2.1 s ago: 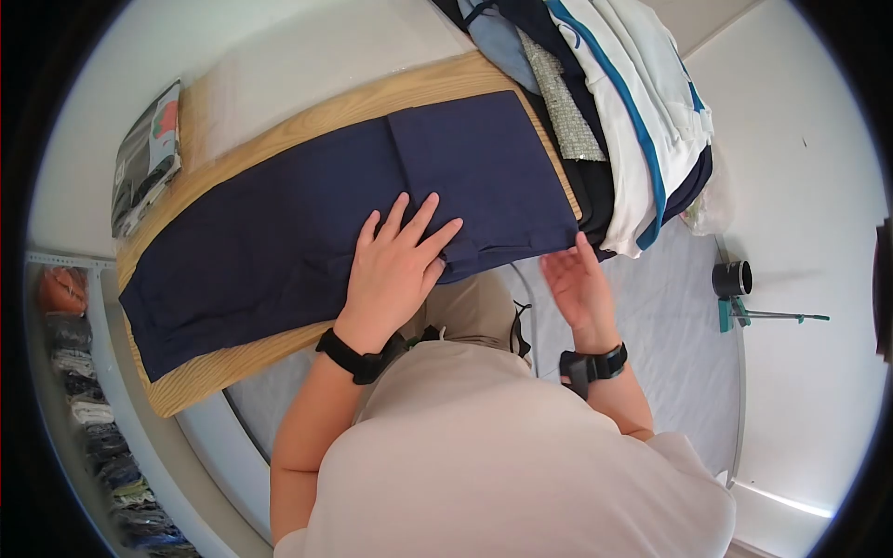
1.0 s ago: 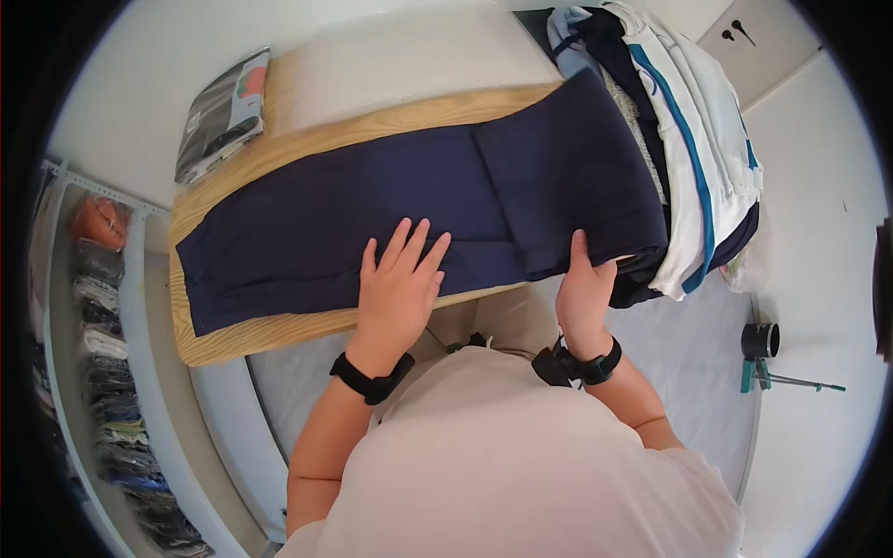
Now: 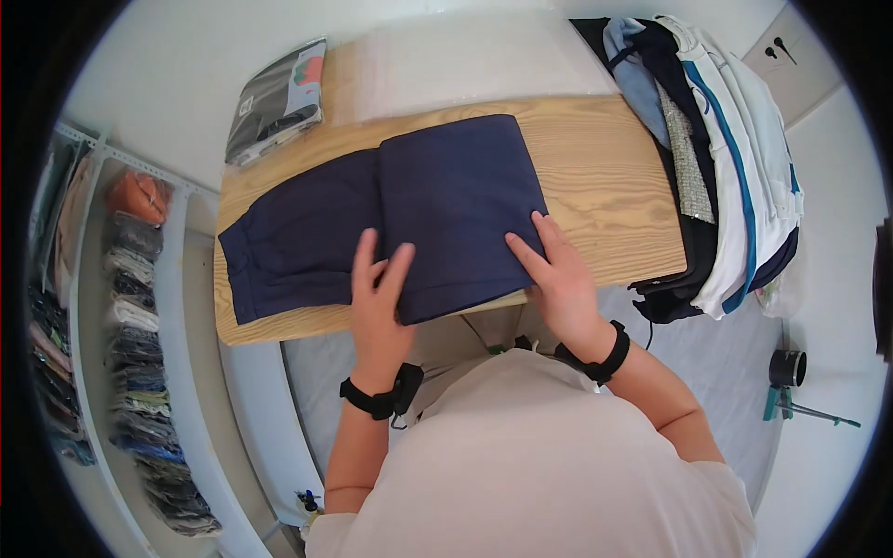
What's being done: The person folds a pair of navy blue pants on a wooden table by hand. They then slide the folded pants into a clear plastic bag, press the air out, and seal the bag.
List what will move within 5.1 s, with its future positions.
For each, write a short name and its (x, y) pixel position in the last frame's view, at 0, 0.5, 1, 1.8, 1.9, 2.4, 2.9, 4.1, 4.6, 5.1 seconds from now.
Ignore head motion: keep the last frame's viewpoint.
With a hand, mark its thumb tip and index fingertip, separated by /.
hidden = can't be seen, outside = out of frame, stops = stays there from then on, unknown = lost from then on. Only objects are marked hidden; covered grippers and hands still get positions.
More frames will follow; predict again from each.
navy blue pants: (412, 223) (401, 229) (395, 226) (480, 200) (478, 201) (400, 219) (401, 221) (435, 194) (453, 189) (447, 202)
left hand: (404, 277)/(391, 253) (398, 304)/(419, 260) (267, 296)/(275, 285) (435, 274)/(461, 218) (427, 270)/(454, 217) (315, 272)/(326, 259) (376, 286)/(375, 262) (366, 232)/(336, 166) (432, 262)/(454, 200) (424, 275)/(420, 228)
right hand: (534, 276)/(515, 236) (499, 304)/(463, 256) (462, 313)/(432, 271) (466, 320)/(454, 289) (467, 323)/(451, 288) (462, 317)/(435, 273) (440, 306)/(414, 256) (447, 304)/(422, 256) (477, 285)/(478, 267) (475, 144)/(478, 169)

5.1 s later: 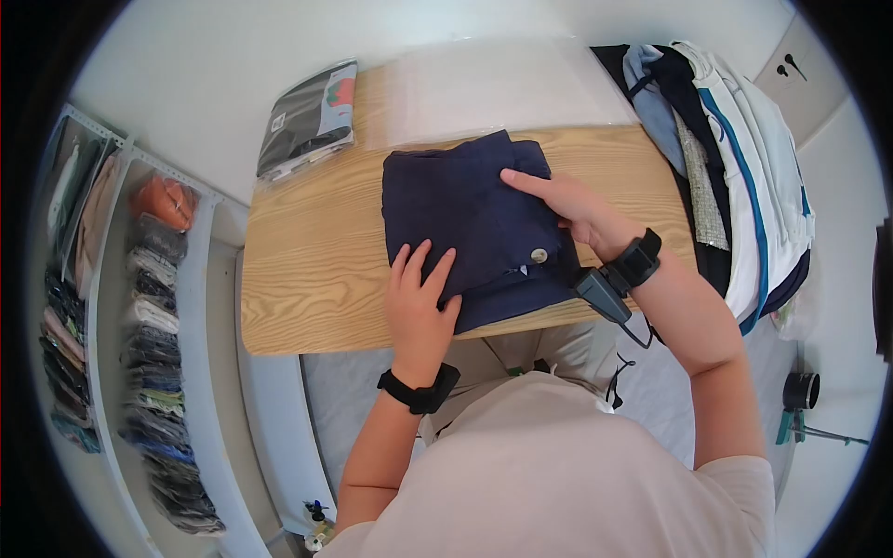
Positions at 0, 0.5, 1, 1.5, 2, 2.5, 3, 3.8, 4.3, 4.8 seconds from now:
navy blue pants: (477, 230) (488, 235) (501, 241) (508, 234) (513, 235) (559, 251) (598, 248) (602, 255) (713, 276) (693, 264)
clear plastic bag: hidden hidden hidden hidden hidden hidden (513, 85) (522, 104) (540, 193) (502, 190)
left hand: (452, 298)/(451, 254) (454, 302)/(433, 261) unknown
right hand: (504, 176)/(506, 199) (532, 200)/(535, 190) (547, 208)/(552, 195) (562, 197)/(555, 190) (576, 201)/(565, 190) (625, 247)/(605, 245) (655, 266)/(638, 256) (658, 273)/(641, 257) (759, 338)/(742, 315) (747, 321)/(730, 301)

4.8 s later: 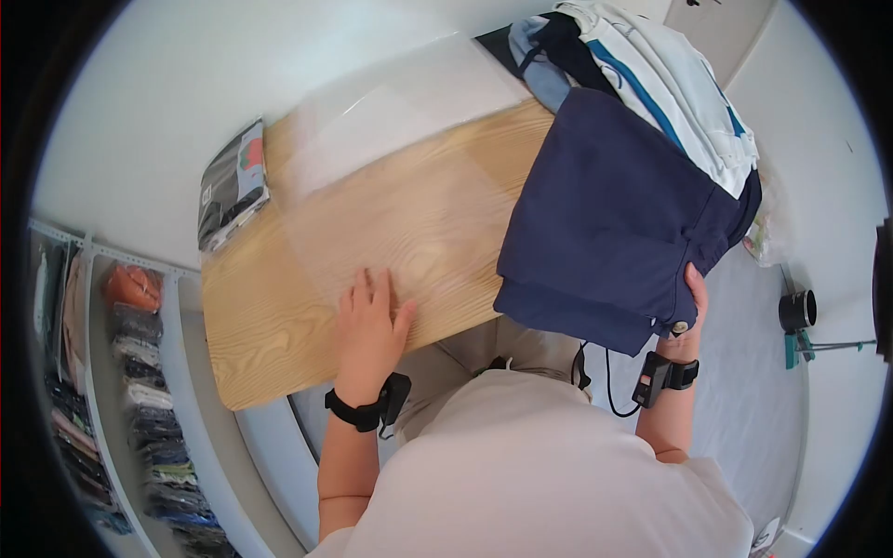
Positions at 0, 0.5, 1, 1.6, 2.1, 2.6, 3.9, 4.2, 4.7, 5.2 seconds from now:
navy blue pants: (614, 223) (586, 250) (518, 308) (509, 245) (488, 247) (474, 240) (391, 244) (389, 250) (388, 245) (372, 248)
clear plastic bag: (391, 209) (390, 222) (397, 213) (375, 213) (373, 210) (364, 210) (363, 228) (363, 231) (365, 230) (346, 227)
left hand: (406, 306)/(385, 273) (433, 323)/(423, 285) (381, 281)/(380, 231) (395, 306)/(410, 243) (421, 333)/(421, 315) (438, 350)/(428, 321) (477, 341)/(471, 315) (485, 340)/(485, 310) (444, 310)/(424, 271) (438, 327)/(424, 299)
right hand: (691, 265)/(667, 249) (671, 282)/(645, 262) (599, 284)/(574, 280) (574, 247)/(555, 237) (548, 260)/(532, 244) (536, 254)/(526, 236) (425, 271)/(415, 271) (489, 204)/(489, 191) (486, 229)/(493, 202) (418, 258)/(418, 245)

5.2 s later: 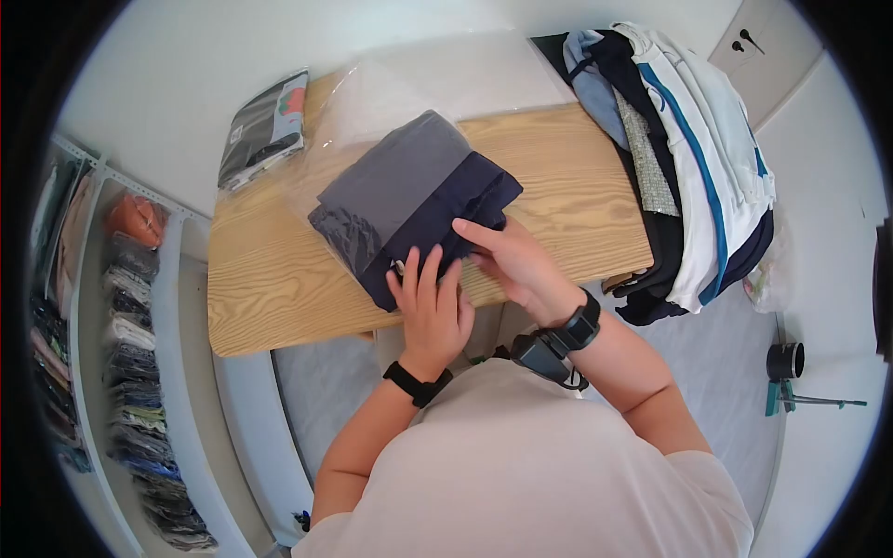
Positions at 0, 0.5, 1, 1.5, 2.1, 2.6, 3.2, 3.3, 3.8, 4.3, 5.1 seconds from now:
navy blue pants: (413, 205) (403, 206) (382, 195) (404, 180) (387, 147) (381, 156) (398, 155) (398, 155) (405, 168) (425, 214) (424, 218)
clear plastic bag: (393, 179) (388, 183) (378, 191) (411, 201) (397, 189) (405, 200) (415, 205) (417, 205) (426, 215) (434, 256) (430, 240)
left hand: (459, 298)/(453, 266) (479, 270)/(460, 253) (478, 274)/(452, 242) (496, 318)/(476, 270) (475, 324)/(473, 299) (424, 411)/(434, 387) (348, 269)/(354, 287) (345, 270)/(351, 287) (331, 285)/(335, 299) (346, 332)/(345, 300) (340, 324)/(349, 318)
right hand: (458, 224)/(457, 213) (451, 212)/(446, 209) (433, 212)/(426, 209) (472, 204)/(470, 200) (441, 176)/(435, 186) (522, 383)/(479, 365) (520, 209)/(529, 228) (531, 195)/(535, 218) (543, 218)/(547, 232) (546, 285)/(529, 247) (549, 275)/(539, 276)

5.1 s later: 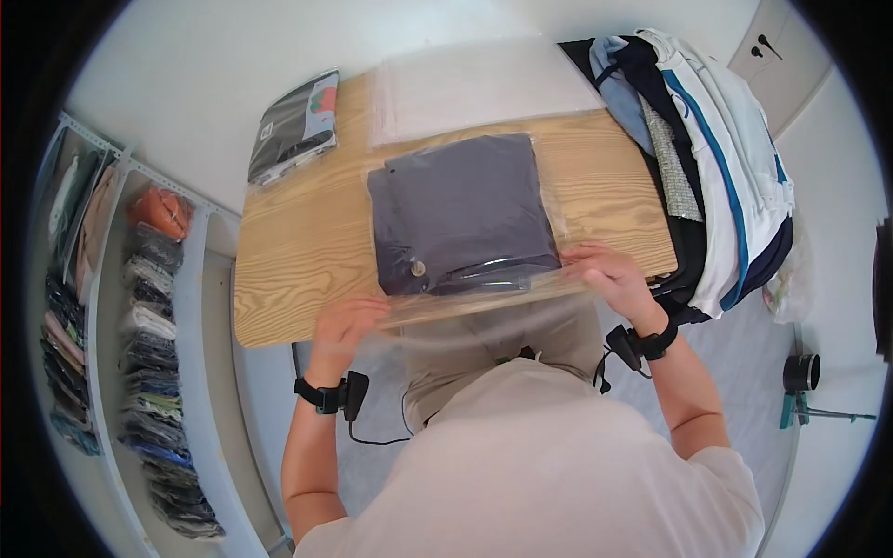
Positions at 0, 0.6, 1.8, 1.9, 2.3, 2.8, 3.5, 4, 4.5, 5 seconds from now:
navy blue pants: (462, 215) (461, 213) (428, 208) (435, 205) (437, 199) (436, 198) (436, 194) (436, 194) (428, 197) (427, 193)
clear plastic bag: (467, 237) (464, 219) (435, 210) (440, 207) (439, 201) (438, 200) (436, 196) stops
left hand: (373, 317)/(382, 311) (365, 272)/(376, 297) (431, 250)/(429, 213) (440, 254)/(441, 208) (440, 254)/(442, 213) (439, 249)/(442, 214) (420, 226)/(425, 191) (418, 219)/(423, 187) (414, 226)/(420, 190) unknown
right hand: (580, 275)/(569, 276) (574, 229)/(566, 250) (461, 247)/(452, 214) (469, 233)/(457, 202) (474, 231)/(463, 204) (472, 226)/(460, 202) (466, 196)/(459, 175) (478, 177)/(467, 159) (475, 224)/(469, 192) (473, 227)/(465, 197)

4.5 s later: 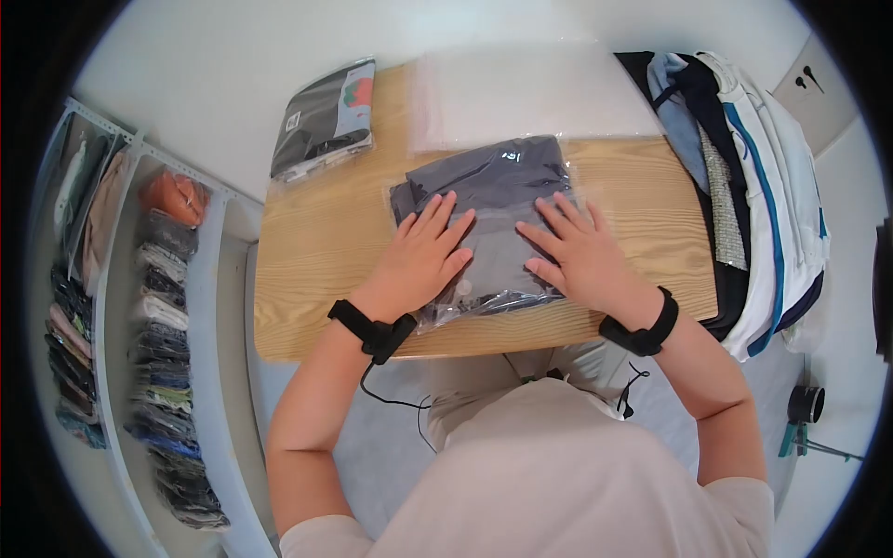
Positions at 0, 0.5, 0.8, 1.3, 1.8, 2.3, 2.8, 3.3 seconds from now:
navy blue pants: (486, 229) (485, 228) (488, 226) (495, 228) (513, 245) (488, 190) (497, 260) (499, 264)
clear plastic bag: (488, 232) (488, 230) (491, 230) (497, 230) (513, 239) (488, 184) (497, 260) (499, 264)
right hand: (533, 262)/(528, 224) (529, 264)/(521, 227) (530, 265)/(523, 227) (565, 270)/(553, 218) (604, 258)/(602, 218) (577, 209)/(570, 193) (575, 204)/(573, 220) (581, 244)/(579, 234)

